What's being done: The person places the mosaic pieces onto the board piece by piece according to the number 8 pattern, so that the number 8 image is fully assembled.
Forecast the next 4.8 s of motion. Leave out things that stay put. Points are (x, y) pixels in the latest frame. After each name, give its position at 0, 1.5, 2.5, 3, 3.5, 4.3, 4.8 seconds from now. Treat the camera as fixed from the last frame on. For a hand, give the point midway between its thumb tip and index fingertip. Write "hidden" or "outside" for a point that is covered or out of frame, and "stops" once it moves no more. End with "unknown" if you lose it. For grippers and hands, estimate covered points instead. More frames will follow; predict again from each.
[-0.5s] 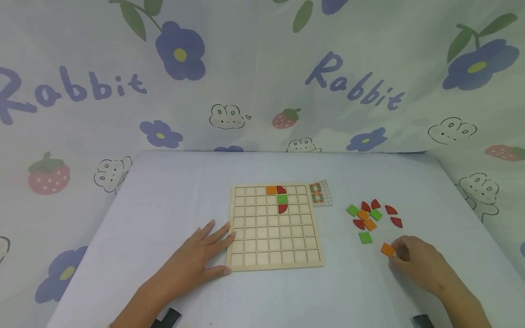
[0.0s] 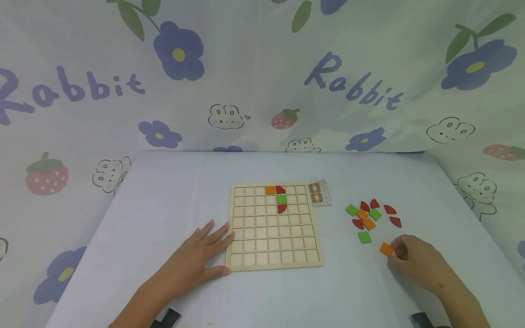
orange square tile: (387, 249) (387, 248) (382, 249) (377, 251) (351, 235) (279, 208) (272, 210)
right hand: (384, 257) (385, 253) (379, 254) (376, 252) (349, 238) (275, 206) (267, 208)

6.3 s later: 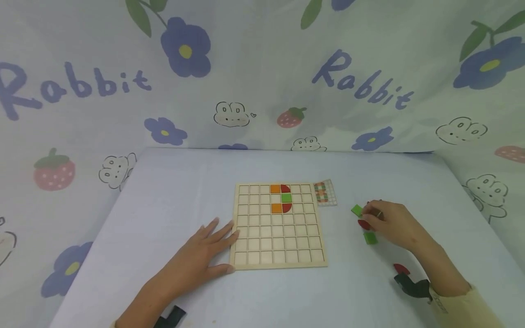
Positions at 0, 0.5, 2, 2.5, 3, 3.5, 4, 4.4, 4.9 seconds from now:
red quarter-circle tile: (363, 224) (363, 223) (279, 207) (264, 207) stops
right hand: (355, 219) (357, 229) (274, 211) (259, 213) (259, 210) (273, 210) (344, 232) (361, 244) (361, 242)

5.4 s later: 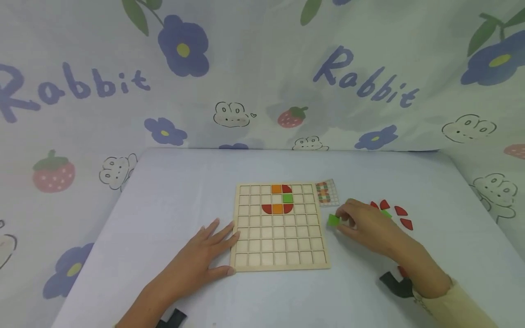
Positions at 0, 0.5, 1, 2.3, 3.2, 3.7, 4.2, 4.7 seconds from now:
green square tile: (334, 220) (283, 200) (267, 197) stops
red quarter-circle tile: (374, 204) (374, 204) (374, 204) (374, 204) (374, 204) (374, 204) (371, 204) (346, 192)
right hand: (330, 225) (277, 204) (262, 198) (255, 198) (361, 207) (368, 209) (367, 208) (341, 192)

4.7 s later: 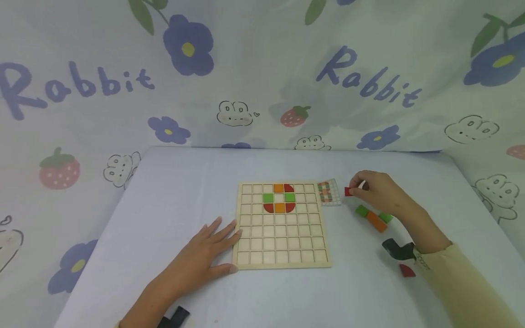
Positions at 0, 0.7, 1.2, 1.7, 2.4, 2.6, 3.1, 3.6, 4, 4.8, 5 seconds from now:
red quarter-circle tile: (349, 191) (276, 186) (268, 187) stops
right hand: (343, 192) (269, 184) (257, 187) (257, 189) (277, 182) (278, 181) (280, 181) (295, 187) (336, 205) (376, 231) (377, 230)

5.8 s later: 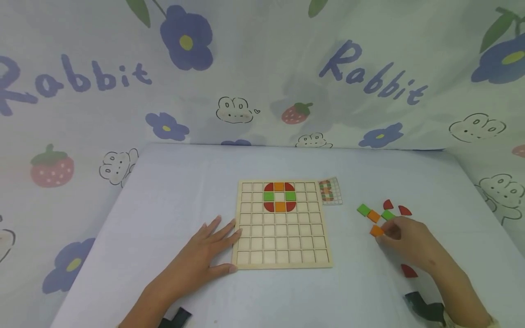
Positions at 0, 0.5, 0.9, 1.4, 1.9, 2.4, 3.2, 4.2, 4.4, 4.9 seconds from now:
orange square tile: (377, 231) (333, 221) (289, 216) (280, 218) stops
right hand: (374, 238) (328, 227) (285, 219) (275, 221) (276, 219) (312, 213) (385, 205) (391, 211) (392, 211) (383, 202)

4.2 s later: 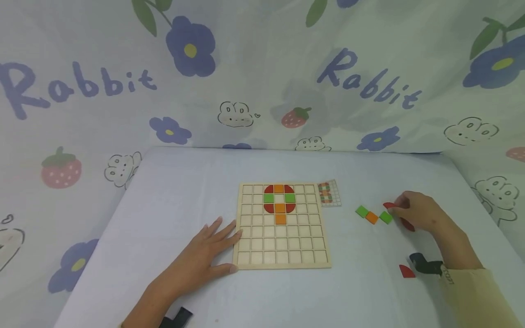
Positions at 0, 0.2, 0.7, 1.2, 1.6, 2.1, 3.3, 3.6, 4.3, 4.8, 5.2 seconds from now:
red quarter-circle tile: (389, 206) (391, 206) (380, 200) (324, 210) (295, 216) (291, 219) stops
right hand: (389, 212) (390, 212) (380, 203) (326, 211) (295, 216) (288, 221) (317, 229) (347, 240) (400, 262) (397, 249) (383, 229)

